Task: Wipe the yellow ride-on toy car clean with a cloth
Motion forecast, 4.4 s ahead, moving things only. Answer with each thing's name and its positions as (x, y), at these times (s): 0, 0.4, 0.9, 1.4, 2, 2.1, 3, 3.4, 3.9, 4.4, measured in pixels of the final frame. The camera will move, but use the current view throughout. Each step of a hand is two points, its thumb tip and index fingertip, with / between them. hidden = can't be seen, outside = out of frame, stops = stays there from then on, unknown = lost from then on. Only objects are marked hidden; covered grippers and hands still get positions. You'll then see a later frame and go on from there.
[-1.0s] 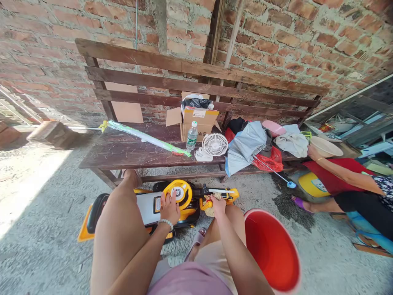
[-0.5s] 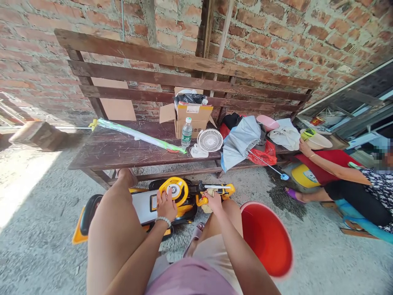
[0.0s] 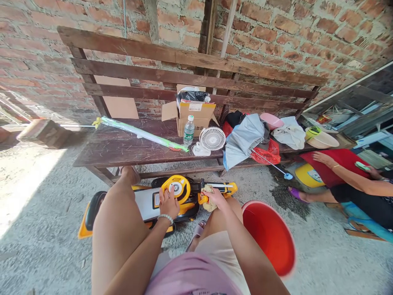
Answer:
pale yellow cleaning cloth: (209, 199) (213, 202) (208, 189) (221, 186) (216, 187) (223, 188) (203, 184) (209, 201) (187, 185) (196, 189)
right hand: (201, 193)/(204, 194) (207, 195)/(209, 197) (207, 190)/(205, 185) (217, 180)/(217, 181) (211, 185)/(210, 184) (214, 185)/(214, 184) (182, 199)/(181, 199) (189, 211)/(188, 212) (189, 186)/(191, 176) (192, 186)/(195, 182)

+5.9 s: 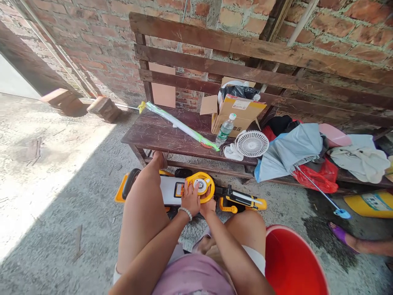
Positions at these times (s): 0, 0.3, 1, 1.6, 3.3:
pale yellow cleaning cloth: hidden hidden (210, 209) hidden (201, 208)
left hand: (197, 198)/(197, 185) (196, 198)/(197, 184) (197, 198)/(198, 184) (197, 198)/(197, 184) (193, 189)/(193, 178)

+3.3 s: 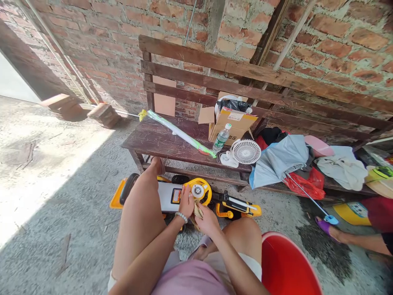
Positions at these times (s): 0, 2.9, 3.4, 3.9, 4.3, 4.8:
pale yellow cleaning cloth: (198, 212) (194, 183) (204, 196) (195, 203) (203, 185) (202, 190)
left hand: (191, 194)/(190, 184) (166, 154)/(166, 153) unknown
right hand: (198, 213)/(194, 203) (203, 186)/(195, 179) (205, 207)/(206, 203) (201, 215)/(196, 206) (207, 193)/(203, 184) (205, 196)/(200, 186)

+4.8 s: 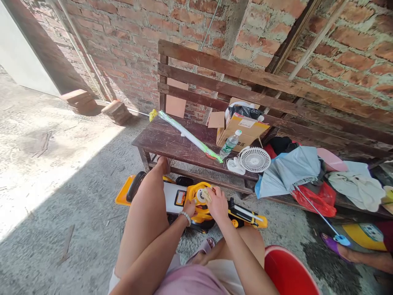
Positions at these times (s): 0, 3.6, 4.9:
pale yellow cleaning cloth: (207, 195) (201, 215) (251, 207)
left hand: (197, 195)/(196, 199) (197, 200)/(194, 198) (199, 219)/(206, 203)
right hand: (210, 202)/(206, 191) (202, 226)/(198, 213) (254, 213)/(250, 205)

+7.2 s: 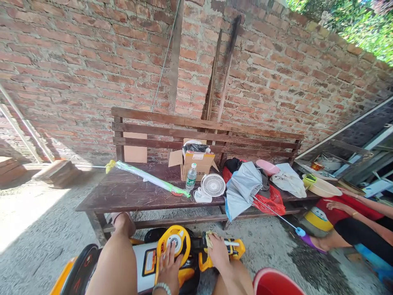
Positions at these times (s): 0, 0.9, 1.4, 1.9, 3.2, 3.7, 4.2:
pale yellow cleaning cloth: (211, 239) (200, 237) (203, 239) hidden (210, 274) (212, 282) (208, 243)
right hand: (213, 249)/(207, 236) (200, 249)/(195, 237) (207, 249)/(201, 240) unknown

